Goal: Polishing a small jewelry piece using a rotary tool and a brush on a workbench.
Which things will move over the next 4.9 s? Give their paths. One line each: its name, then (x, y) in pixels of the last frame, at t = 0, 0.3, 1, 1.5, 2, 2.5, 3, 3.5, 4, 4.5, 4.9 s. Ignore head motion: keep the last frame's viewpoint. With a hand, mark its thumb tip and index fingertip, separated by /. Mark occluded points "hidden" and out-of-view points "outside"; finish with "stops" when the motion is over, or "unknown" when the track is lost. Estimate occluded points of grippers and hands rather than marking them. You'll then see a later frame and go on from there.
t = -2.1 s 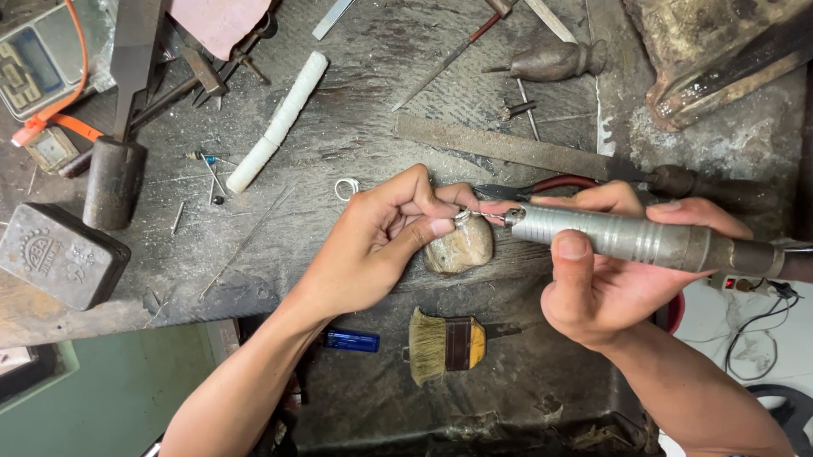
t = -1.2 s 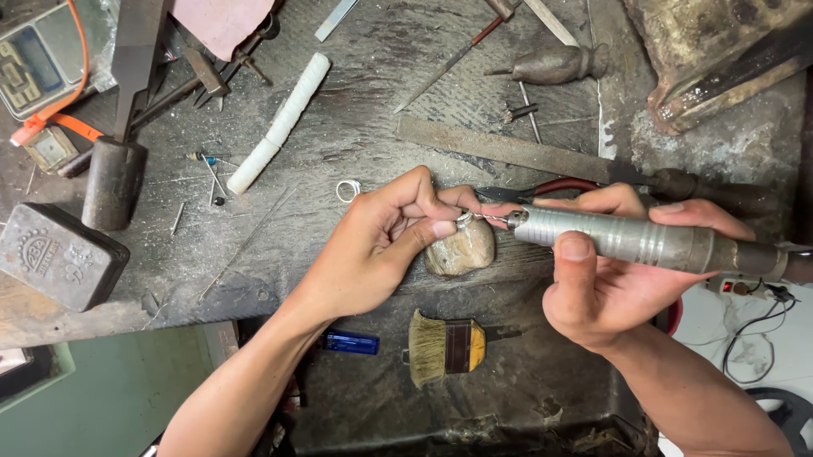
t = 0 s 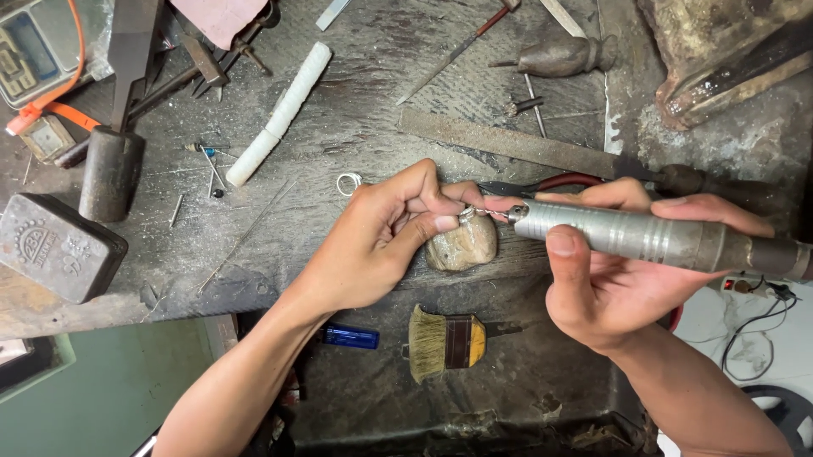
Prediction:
silver rotary tool handpiece: (629, 236) (629, 236) (630, 238) (628, 237) (626, 231) (628, 232) (628, 236) (654, 242) (632, 249) (620, 248) (614, 257)
right hand: (572, 229)/(671, 204) (571, 229)/(688, 193) (578, 233)/(671, 209) (576, 234)/(672, 206) (556, 224)/(720, 183) (543, 228)/(652, 198) (536, 229)/(647, 210) (597, 233)/(661, 202) (566, 239)/(624, 215) (555, 243)/(616, 216) (527, 242)/(569, 210)

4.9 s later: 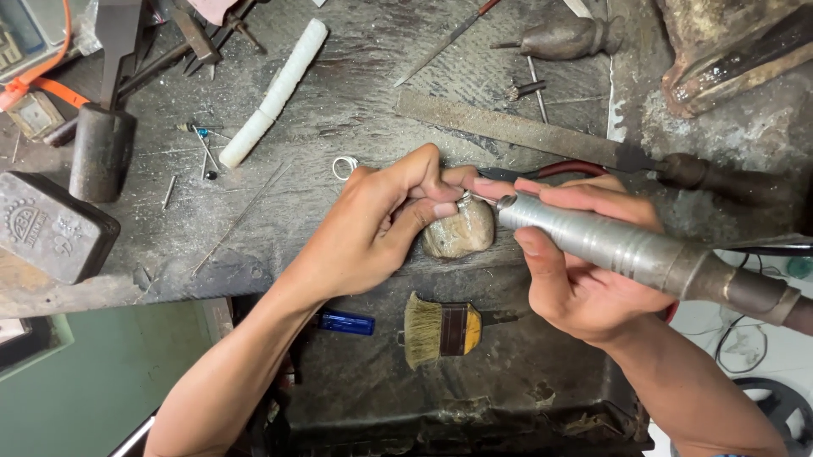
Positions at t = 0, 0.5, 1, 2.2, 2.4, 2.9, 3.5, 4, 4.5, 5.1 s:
silver rotary tool handpiece: (612, 244) (617, 225) (634, 225) (615, 218) (613, 219) (628, 222) (613, 215) (607, 218) (619, 224) (610, 217)
right hand: (524, 227)/(568, 195) (525, 217)/(560, 181) (556, 217)/(591, 184) (518, 210)/(553, 175) (517, 209)/(551, 175) (537, 213)/(573, 178) (528, 209)/(554, 175) (516, 213)/(542, 177) (523, 214)/(552, 180) (520, 213)/(546, 179)

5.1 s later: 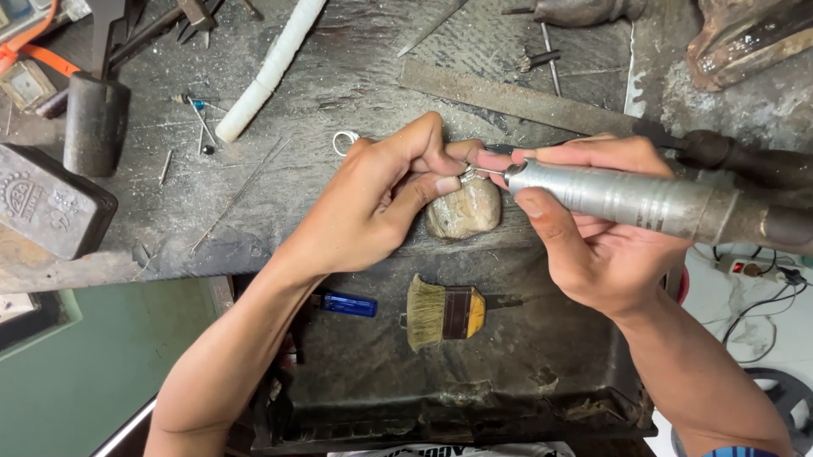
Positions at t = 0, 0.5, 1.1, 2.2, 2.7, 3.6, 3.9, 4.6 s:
silver rotary tool handpiece: (621, 198) (621, 199) (626, 199) (627, 204) (648, 212) (626, 204) (624, 204) (686, 199)
left hand: (460, 175)/(428, 189) (461, 178)/(424, 183) (462, 173)/(432, 186) (462, 178)/(434, 192) (460, 176)/(448, 182) (465, 175)/(425, 183) (465, 178)/(429, 188) (458, 180)/(432, 187)
right hand: (526, 194)/(554, 157) (520, 190)/(545, 156) (531, 191)/(563, 158) (523, 195)/(551, 160) (558, 204)/(593, 167) (520, 199)/(551, 162) (517, 196)/(545, 160) (576, 182)/(616, 146)

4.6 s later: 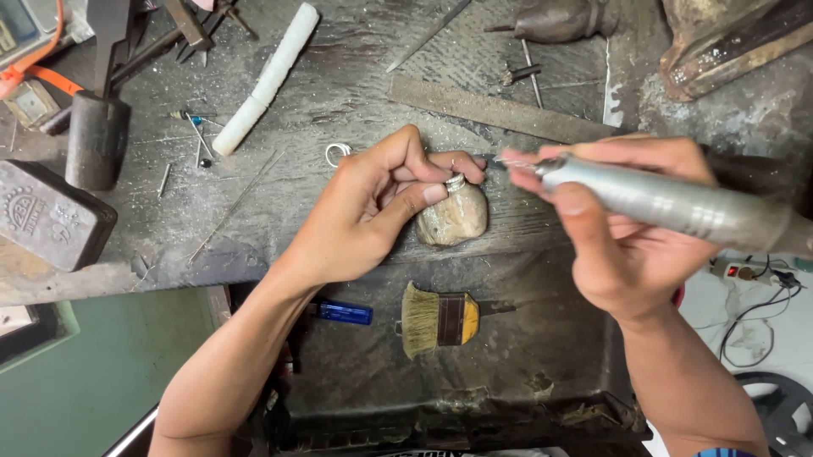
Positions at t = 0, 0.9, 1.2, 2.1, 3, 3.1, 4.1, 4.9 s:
silver ring: (455, 183) (446, 180) (448, 191) (429, 192) (394, 324) (393, 327) (388, 341) (333, 316)
silver rotary tool handpiece: (661, 202) (696, 151) (681, 180) (637, 193) stops
yellow-handled bristle brush: (440, 320) (440, 320) (440, 320) (440, 320) (438, 352) (443, 345) (494, 322) (365, 92)
left hand: (445, 186)/(419, 193) (442, 192)/(420, 180) (449, 204)/(423, 191) (427, 200)/(432, 179) (400, 336)/(401, 306) (400, 338)/(402, 313) (390, 342)/(397, 344) (268, 237)/(272, 224)
right hand: (556, 186)/(592, 152) (673, 192)/(650, 190) (668, 230)/(651, 231) (665, 282)/(615, 207) (453, 371)/(461, 348) (474, 368)/(483, 342) (526, 341)/(546, 324) (456, 99)/(376, 68)

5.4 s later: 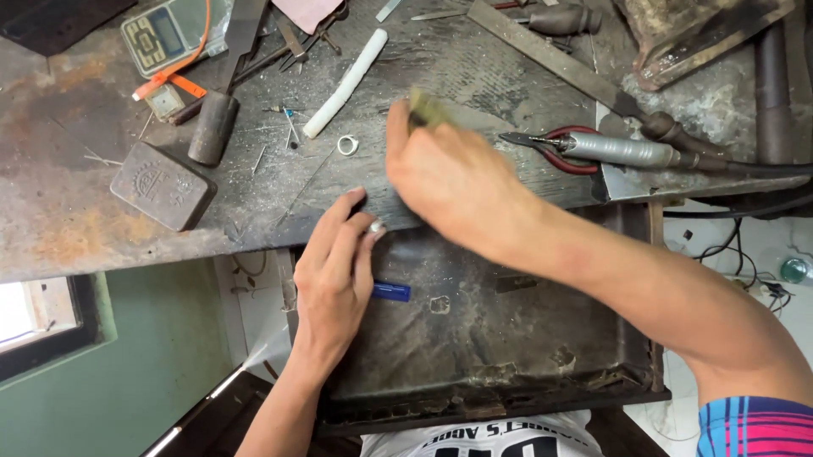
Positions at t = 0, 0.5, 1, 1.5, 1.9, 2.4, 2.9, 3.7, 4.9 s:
silver ring: (377, 227) (363, 247) (365, 246) (407, 270) (409, 271) (409, 271) (406, 269) hidden (410, 277)
yellow-handled bristle brush: (426, 114) (389, 142) (385, 152) (402, 64) (411, 85) (439, 85) (393, 152) (395, 210) (466, 307)
left hand: (369, 229)/(371, 219) (354, 244)/(358, 235) (365, 248)/(366, 243) (406, 271)/(407, 270) (408, 272)/(411, 271) (409, 274)/(412, 269) (405, 271)/(408, 267) (405, 272)/(412, 264) (416, 283)/(415, 269)
right hand: (427, 147)/(403, 101) (462, 190)/(399, 151) (465, 172)/(399, 151) (479, 88)/(395, 75) (481, 96)/(411, 98) (447, 146)/(432, 64) (460, 200)/(413, 146) (481, 206)/(392, 193) (500, 328)/(469, 310)

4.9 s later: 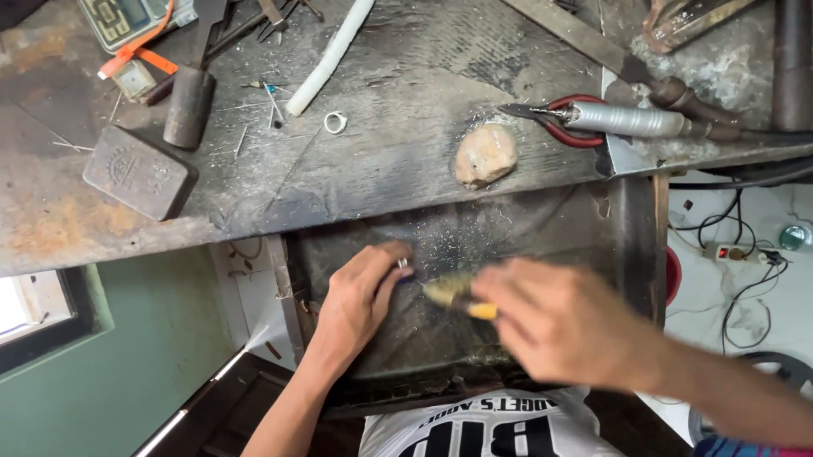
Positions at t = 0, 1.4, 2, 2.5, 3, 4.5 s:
silver ring: (403, 264) (366, 249) (372, 250) hidden hidden (453, 192)
yellow-handled bristle brush: (460, 297) (486, 250) (534, 319) (544, 260) (477, 276) (496, 285)
left hand: (409, 270)/(408, 256) (374, 255)/(363, 234) (378, 255)/(373, 234) (382, 258)/(390, 243) (446, 257)/(450, 262) (449, 206)/(413, 196)
right hand: (496, 314)/(464, 297) (520, 263)/(489, 266) (577, 302)/(530, 304) (609, 271)/(556, 270) (492, 292)/(496, 268) (517, 283)/(516, 243)

